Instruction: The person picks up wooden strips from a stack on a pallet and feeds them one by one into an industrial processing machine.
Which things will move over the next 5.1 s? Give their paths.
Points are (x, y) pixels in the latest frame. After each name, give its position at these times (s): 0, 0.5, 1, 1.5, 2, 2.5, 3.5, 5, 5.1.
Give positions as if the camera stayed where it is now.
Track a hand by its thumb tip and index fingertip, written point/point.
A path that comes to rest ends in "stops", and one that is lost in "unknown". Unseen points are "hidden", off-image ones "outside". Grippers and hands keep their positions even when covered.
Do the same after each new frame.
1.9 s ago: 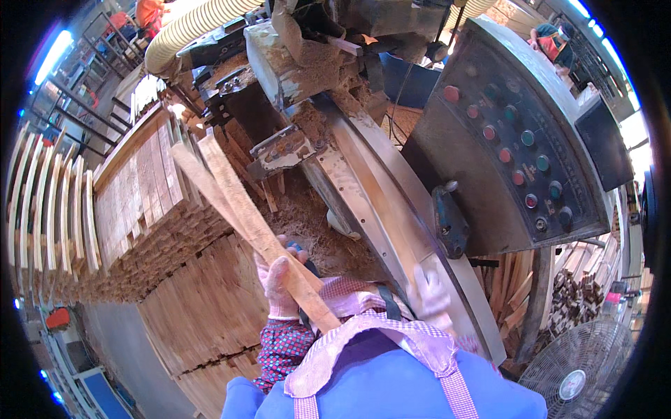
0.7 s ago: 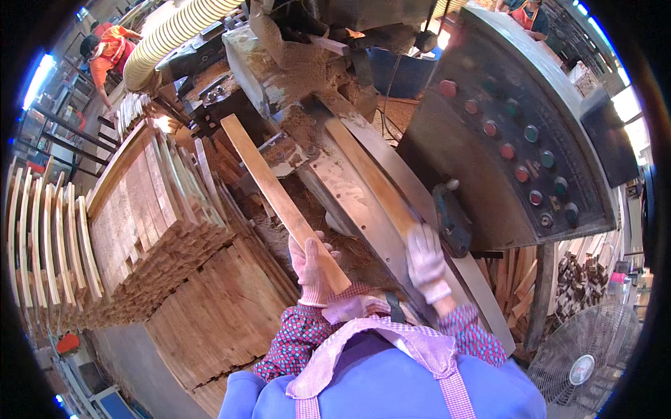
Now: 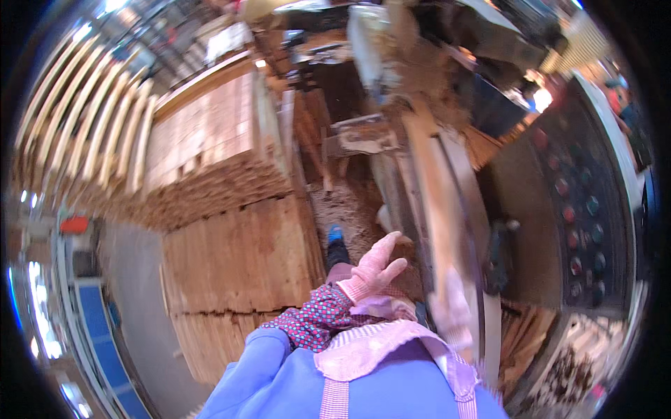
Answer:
wooden strip: (438, 204) (440, 142) hidden hidden hidden hidden hidden hidden hidden
wooden strip: (203, 87) (203, 87) (203, 87) (191, 98) (195, 123) (212, 129) (442, 260) hidden hidden
wooden strip: hidden (206, 79) (206, 79) (197, 104) (201, 133) (214, 139) (339, 231) (430, 129) (422, 132)
wooden strip: hidden (149, 141) (147, 130) (153, 128) (150, 134) (158, 132) (321, 240) (368, 186) (364, 186)
wooden strip: hidden hidden hidden (147, 127) (143, 133) (151, 133) (328, 241) (343, 183) (337, 186)
left hand: (394, 257)/(390, 230) (163, 169)/(144, 162) (140, 166)/(133, 154) (155, 153)/(142, 142) (166, 144)/(149, 141) (173, 142)/(160, 143) (358, 260)/(363, 245) (391, 233)/(379, 216) (391, 231)/(378, 213)
right hand: (435, 296)/(449, 271) (453, 198)/(461, 180) (241, 71)/(239, 53) (227, 96)/(227, 87) (235, 142)/(243, 133) (248, 165)/(253, 156) (439, 325)/(465, 307) (441, 171)/(443, 154) (427, 181)/(428, 162)

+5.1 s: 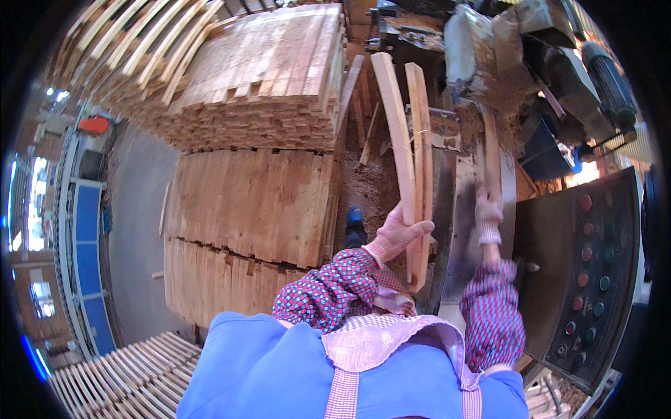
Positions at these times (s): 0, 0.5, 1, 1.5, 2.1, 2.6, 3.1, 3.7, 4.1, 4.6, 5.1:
wooden strip: (491, 147) (496, 124) hidden hidden hidden hidden hidden hidden hidden hidden hidden
wooden strip: (423, 173) (474, 261) (491, 155) (489, 122) hidden hidden hidden hidden hidden hidden hidden
wooden strip: (402, 162) (425, 203) (410, 172) (474, 250) (487, 143) (495, 119) hidden hidden hidden hidden hidden
wooden strip: hidden hidden hidden hidden (347, 78) (460, 228) (489, 164) (483, 115) hidden hidden hidden
wooden strip: hidden hidden hidden hidden (337, 74) (413, 167) (429, 148) (479, 225) (492, 149) (488, 132) hidden
wooden strip: hidden hidden hidden hidden hidden hidden hidden hidden (197, 32) (216, 34) (341, 50)
wooden strip: hidden hidden hidden hidden hidden hidden hidden hidden hidden (214, 30) (331, 35)
left hand: (432, 226)/(424, 204) (433, 243)/(432, 225) (432, 216)/(422, 197) (353, 111)/(335, 75) (355, 97)/(350, 97) (424, 219)/(423, 202) (440, 211)/(435, 192) (266, 85)/(251, 69) (180, 57)/(174, 46) (190, 59)/(188, 58) (350, 106)/(356, 105)
right hand: (475, 192)/(480, 176) (448, 317)/(465, 303) (476, 185)/(482, 167) (449, 309)/(467, 296) (467, 161)/(474, 150) (436, 318)/(462, 297) (477, 203)/(488, 185) (458, 295)/(476, 281) (493, 198)/(501, 182) (462, 187)/(471, 180) (352, 162)/(379, 129)

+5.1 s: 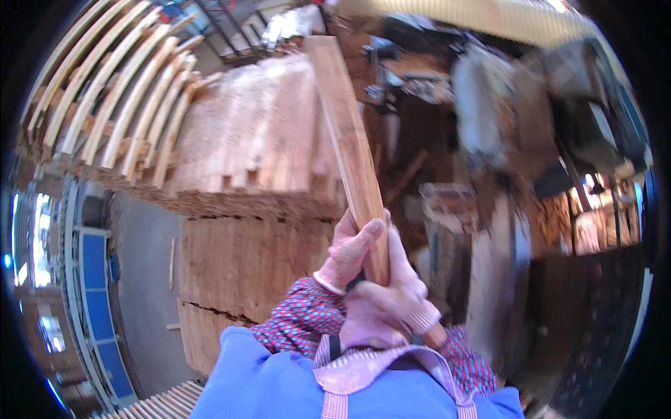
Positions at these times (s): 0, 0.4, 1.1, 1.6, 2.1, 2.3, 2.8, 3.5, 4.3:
wooden strip: (353, 157) (488, 324) (504, 220) hidden hidden hidden hidden hidden hidden
wooden strip: (346, 162) (442, 306) (428, 263) (504, 267) (537, 243) (537, 243) hidden hidden hidden
wooden strip: hidden hidden hidden hidden (371, 192) (443, 261) (504, 259) (507, 193) hidden
wooden strip: hidden hidden hidden hidden (375, 200) (441, 270) (457, 289) (485, 318) (511, 220)
left hand: (367, 219)/(371, 208) (418, 283)/(426, 280) (434, 279)/(436, 270) (301, 144)/(276, 117) (368, 206)/(370, 198) (435, 288)/(433, 273) (448, 308)/(445, 294) (390, 230)/(375, 196) (361, 218)/(362, 209)
right hand: (374, 278)/(398, 233) (457, 376)/(479, 360) (446, 313)/(458, 280) (475, 336)/(491, 322) (470, 267)/(485, 240) (426, 333)/(451, 292) (483, 318)/(498, 301) (461, 375)/(482, 360) (433, 276)/(446, 245)

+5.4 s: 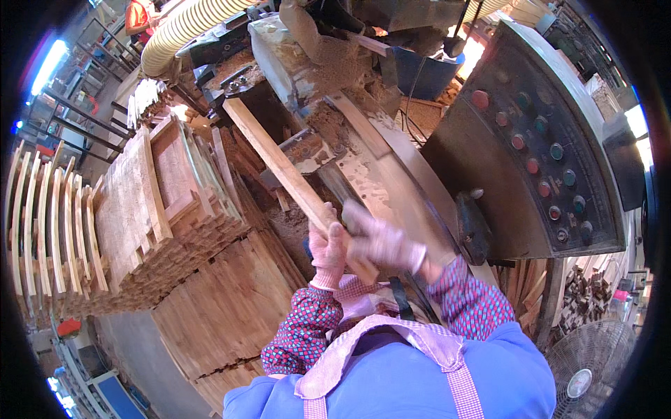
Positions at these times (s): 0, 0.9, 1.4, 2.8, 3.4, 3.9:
wooden strip: (300, 190) (353, 120) (341, 104) hidden hidden hidden
wooden strip: hidden (157, 179) (351, 203) hidden hidden hidden
wooden strip: hidden (150, 181) (307, 207) (376, 130) (346, 109) hidden
wooden strip: hidden hidden hidden (146, 175) (220, 199) (407, 199)
wooden strip: hidden hidden hidden (136, 180) (206, 208) (320, 208)
left hand: (334, 227)/(326, 209) (155, 208)/(145, 202) (322, 226)/(323, 218) (159, 205)/(133, 201) (236, 217)/(235, 206) (340, 235)/(336, 226)
right hand: (353, 241)/(354, 199) (359, 155)/(363, 135) (390, 291)/(401, 253) (399, 187)/(403, 167) (289, 253)/(293, 208) (430, 270)/(440, 246)

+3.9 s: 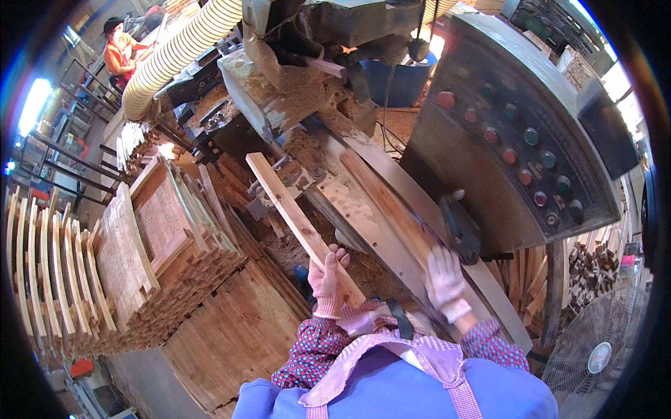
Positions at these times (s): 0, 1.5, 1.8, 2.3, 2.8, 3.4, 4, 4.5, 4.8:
wooden strip: (305, 230) (333, 148) (317, 129) hidden hidden hidden hidden hidden hidden
wooden strip: hidden (167, 231) (299, 217) (347, 157) (318, 138) hidden hidden hidden hidden
wooden strip: hidden (160, 236) (262, 222) (265, 223) (330, 215) (339, 151) (315, 134) hidden hidden
wooden strip: hidden hidden hidden hidden (128, 243) (128, 236) (255, 224) (350, 157) (340, 150)
wooden strip: hidden hidden hidden hidden (123, 248) (122, 240) (228, 243) (257, 230) (238, 222)
left hand: (329, 254)/(324, 245) (175, 245)/(181, 242) (303, 257)/(297, 243) (307, 255)/(303, 245) (300, 252)/(273, 232) (147, 258)/(127, 253) (284, 258)/(286, 246) (306, 260)/(303, 251) (300, 241)/(298, 231)
right hand: (424, 275)/(430, 250) (343, 180)/(348, 153) (344, 303)/(355, 253) (385, 196)/(380, 176) (392, 290)/(397, 251) (384, 180)/(378, 161) (326, 302)/(324, 255) (388, 203)/(385, 184) (335, 218)/(334, 187)

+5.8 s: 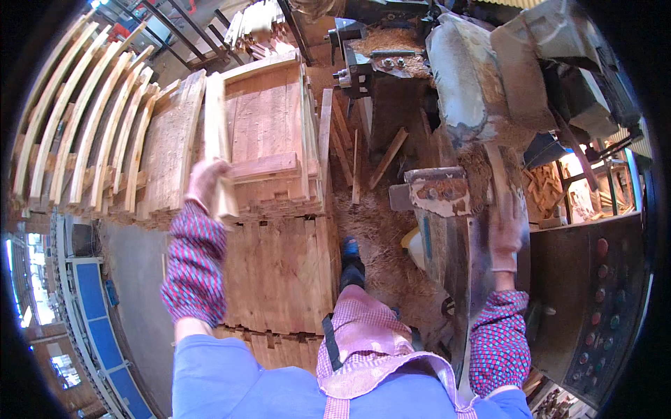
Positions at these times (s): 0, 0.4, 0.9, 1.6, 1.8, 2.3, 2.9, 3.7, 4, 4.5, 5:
wooden strip: (220, 145) (422, 241) (509, 218) (498, 158) hidden hidden hidden hidden hidden hidden hidden
wooden strip: (212, 147) (409, 246) (437, 252) (494, 288) (503, 221) (495, 190) hidden hidden hidden hidden hidden
wooden strip: hidden hidden hidden (192, 136) (194, 124) (237, 170) (501, 312) (502, 184) hidden hidden hidden
wooden strip: hidden hidden hidden (181, 139) (184, 126) (228, 176) (451, 295) (478, 271) (497, 261) (490, 176) hidden
wooden strip: hidden hidden hidden hidden hidden hidden hidden (182, 141) (182, 141) (181, 135) (472, 277)
wooden strip: hidden hidden hidden hidden hidden hidden hidden (172, 143) (172, 143) (173, 136) (454, 262)
left hand: (228, 171)/(225, 163) (408, 282)/(412, 266) (426, 290)/(426, 279) (290, 178)/(266, 156) (203, 157)/(176, 143) (237, 183)/(239, 179) (438, 294)/(432, 274) (437, 302)/(440, 273) (238, 168)/(209, 151) (188, 166)/(183, 164) (427, 288)/(425, 269)
right hand: (494, 213)/(505, 194) (416, 330)/(442, 295) (497, 278)/(512, 263) (471, 366)/(490, 351) (498, 299)/(510, 282) (449, 215)/(450, 193) (474, 363)/(493, 349) (454, 344)/(479, 319) (481, 336)/(498, 320) (495, 210)/(500, 192) (419, 332)/(452, 295)

